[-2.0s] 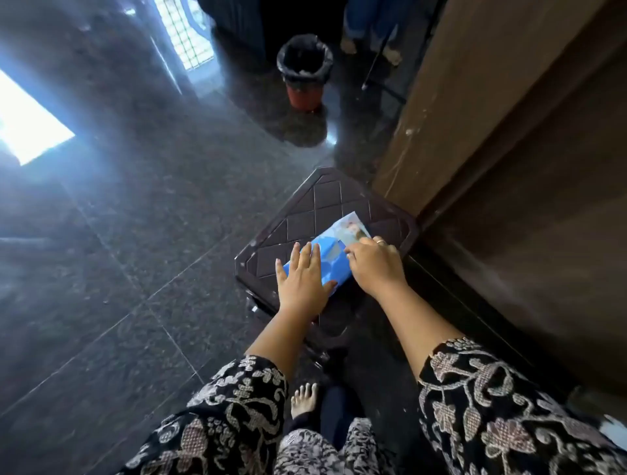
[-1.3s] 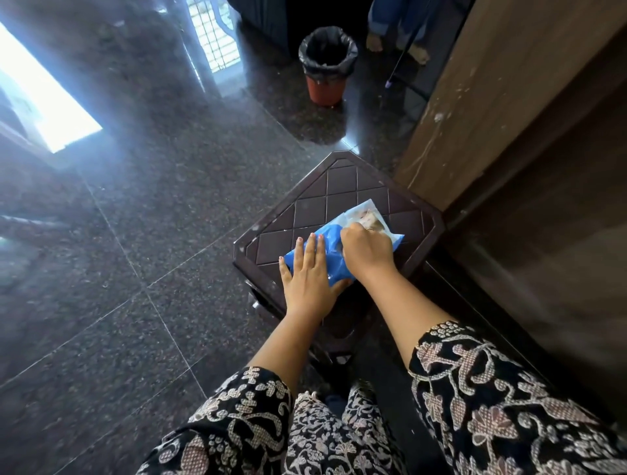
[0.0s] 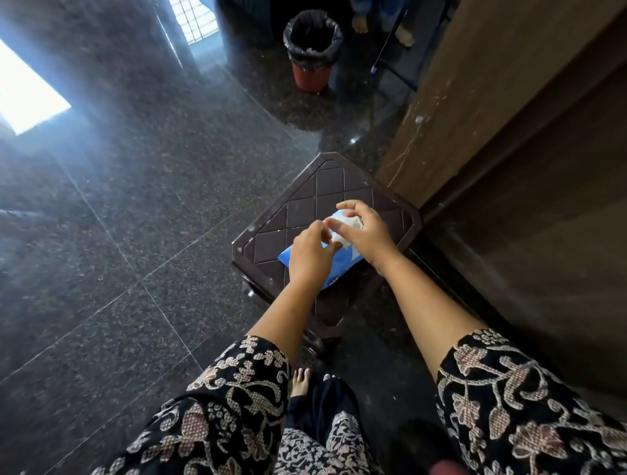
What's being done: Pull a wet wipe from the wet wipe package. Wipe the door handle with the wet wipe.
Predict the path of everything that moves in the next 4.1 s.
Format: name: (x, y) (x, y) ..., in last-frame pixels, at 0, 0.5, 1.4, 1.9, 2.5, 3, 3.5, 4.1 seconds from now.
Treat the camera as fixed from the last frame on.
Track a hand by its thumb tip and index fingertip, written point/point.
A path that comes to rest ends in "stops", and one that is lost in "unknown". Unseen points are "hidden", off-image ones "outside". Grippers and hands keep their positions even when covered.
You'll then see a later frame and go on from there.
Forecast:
white wet wipe: (343, 228) (347, 232) (372, 214) (381, 234) (449, 243) outside hidden hidden
blue wet wipe package: (328, 254) (326, 241) (333, 241) (329, 243) (344, 248) (365, 248) (365, 248) hidden
left hand: (337, 241)/(329, 241) (336, 256)/(332, 252) (322, 255)/(327, 245) (341, 259)/(337, 260) (360, 250)/(361, 229) outside unknown
right hand: (329, 220)/(335, 212) (343, 247)/(348, 232) (405, 182)/(399, 192) (395, 212)/(393, 210) (467, 226)/(468, 220) outside unknown

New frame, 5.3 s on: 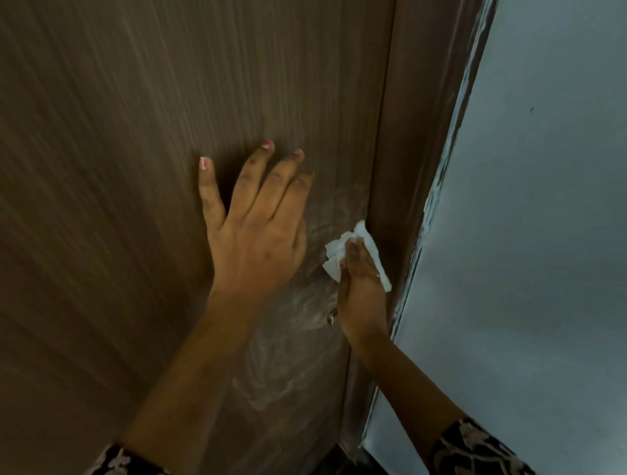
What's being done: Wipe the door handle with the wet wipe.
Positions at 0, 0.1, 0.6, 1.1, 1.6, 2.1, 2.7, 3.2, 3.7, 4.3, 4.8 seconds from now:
white wet wipe: (353, 252) (347, 252) (342, 262) (356, 261) (351, 277) (349, 278) (361, 269) (352, 277) (367, 281) (344, 299) (342, 302)
left hand: (289, 189)/(296, 169) (293, 191)/(298, 171) (296, 193)/(297, 172) (294, 196)/(296, 178) (301, 202)/(300, 185) (302, 207)/(300, 190) (303, 209)/(304, 194) (301, 220)/(302, 204) (307, 227)/(305, 215) (309, 231)/(306, 222) (309, 235)/(305, 226)
right hand: (344, 269)/(348, 241) (346, 262)/(350, 239) (344, 259)/(345, 247) (363, 255)/(359, 255) (358, 267)/(355, 265) (347, 271)/(359, 264) (354, 263)/(350, 276) (349, 280)/(356, 278) (357, 283)/(369, 277) (341, 287)/(327, 291) (352, 292)/(338, 295)

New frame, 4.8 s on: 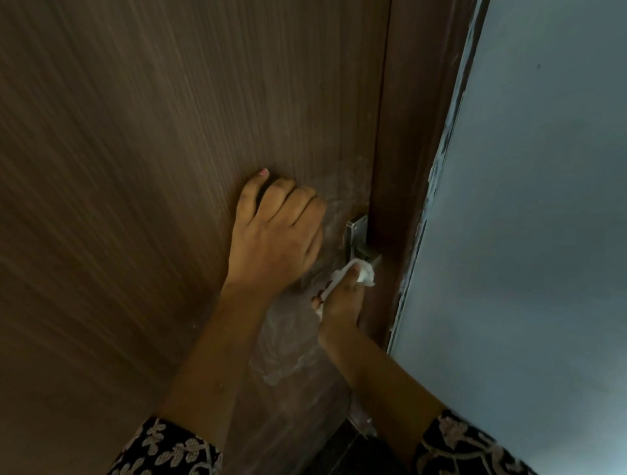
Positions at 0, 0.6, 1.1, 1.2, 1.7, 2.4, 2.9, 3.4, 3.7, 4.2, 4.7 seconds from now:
white wet wipe: (349, 277) (354, 274) (371, 263) (370, 262) (378, 268) (356, 250) (362, 244) (347, 231) (346, 230) (369, 230) (364, 235)
right hand: (358, 267)/(344, 271) (376, 268)/(340, 263) (383, 259)/(365, 251) (383, 256)/(360, 249) (371, 272)/(378, 267) (358, 254)/(368, 234) (367, 241)/(365, 233) (358, 240)/(350, 224) (348, 228)/(346, 219) (368, 235)/(368, 235) (365, 256)/(358, 247)

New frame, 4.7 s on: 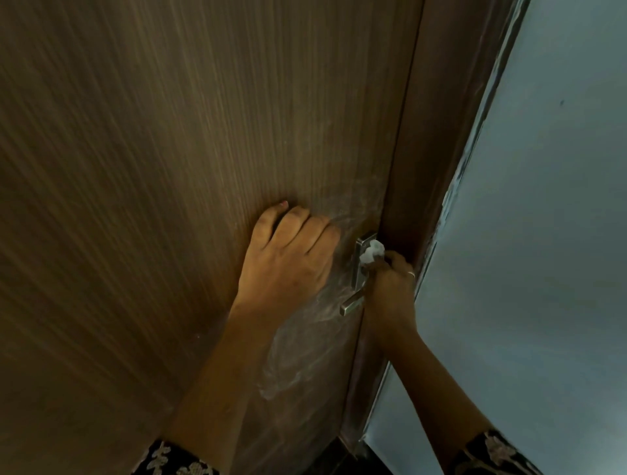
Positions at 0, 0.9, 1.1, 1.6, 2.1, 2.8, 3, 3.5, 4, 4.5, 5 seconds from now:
white wet wipe: (372, 253) (367, 245) (376, 250) (372, 282) (369, 281) (355, 286) (358, 282) (379, 275) (365, 259) (370, 255) (374, 254)
right hand: (373, 274)/(366, 264) (362, 251)/(365, 246) (376, 260)/(376, 255) (382, 264)/(367, 273) (389, 274)/(366, 275) (363, 288)/(365, 282) (365, 282)/(365, 275) (380, 262)/(372, 251) (366, 267)/(358, 265) (374, 253)/(369, 247) (361, 245)/(358, 237)

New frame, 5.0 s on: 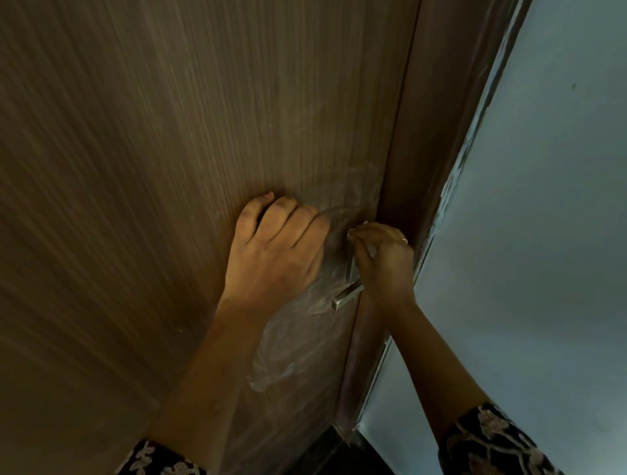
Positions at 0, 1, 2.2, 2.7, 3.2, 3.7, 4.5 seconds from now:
white wet wipe: (368, 247) (351, 245) (386, 271) (345, 280) (358, 290) (359, 286) (375, 252)
left hand: (315, 222)/(314, 217) (314, 236)/(314, 228) (311, 241)/(311, 238) (310, 244)/(310, 239) (313, 245)/(313, 239) (358, 302)/(347, 291) (346, 296)/(342, 296)
right hand: (355, 237)/(352, 229) (352, 241)/(350, 240) (401, 257)/(401, 257) (350, 275)/(359, 273) (365, 284)/(366, 282) (369, 280)/(367, 278) (395, 251)/(388, 231)

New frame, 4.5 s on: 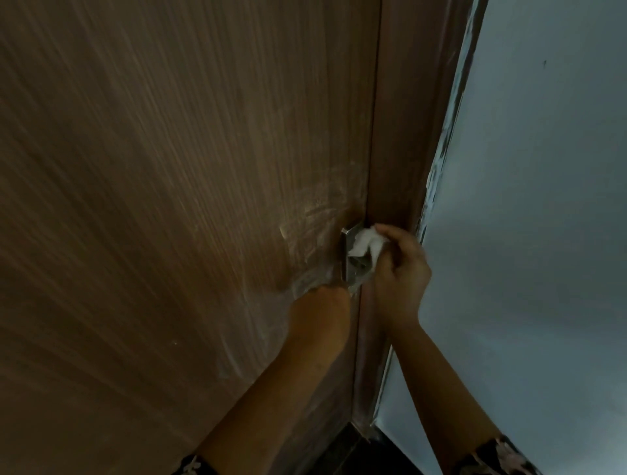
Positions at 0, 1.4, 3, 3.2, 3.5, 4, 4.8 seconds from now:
white wet wipe: (366, 248) (326, 301) hidden (359, 275) (339, 293) (342, 294) (357, 273)
left hand: (342, 294)/(338, 295) (317, 298)/(334, 292) (335, 297)/(332, 272) (335, 298)/(329, 275) (338, 302)/(339, 290) (330, 289)/(342, 287) (350, 291)/(358, 291)
right hand: (387, 245)/(377, 226) (328, 291)/(322, 288) unknown

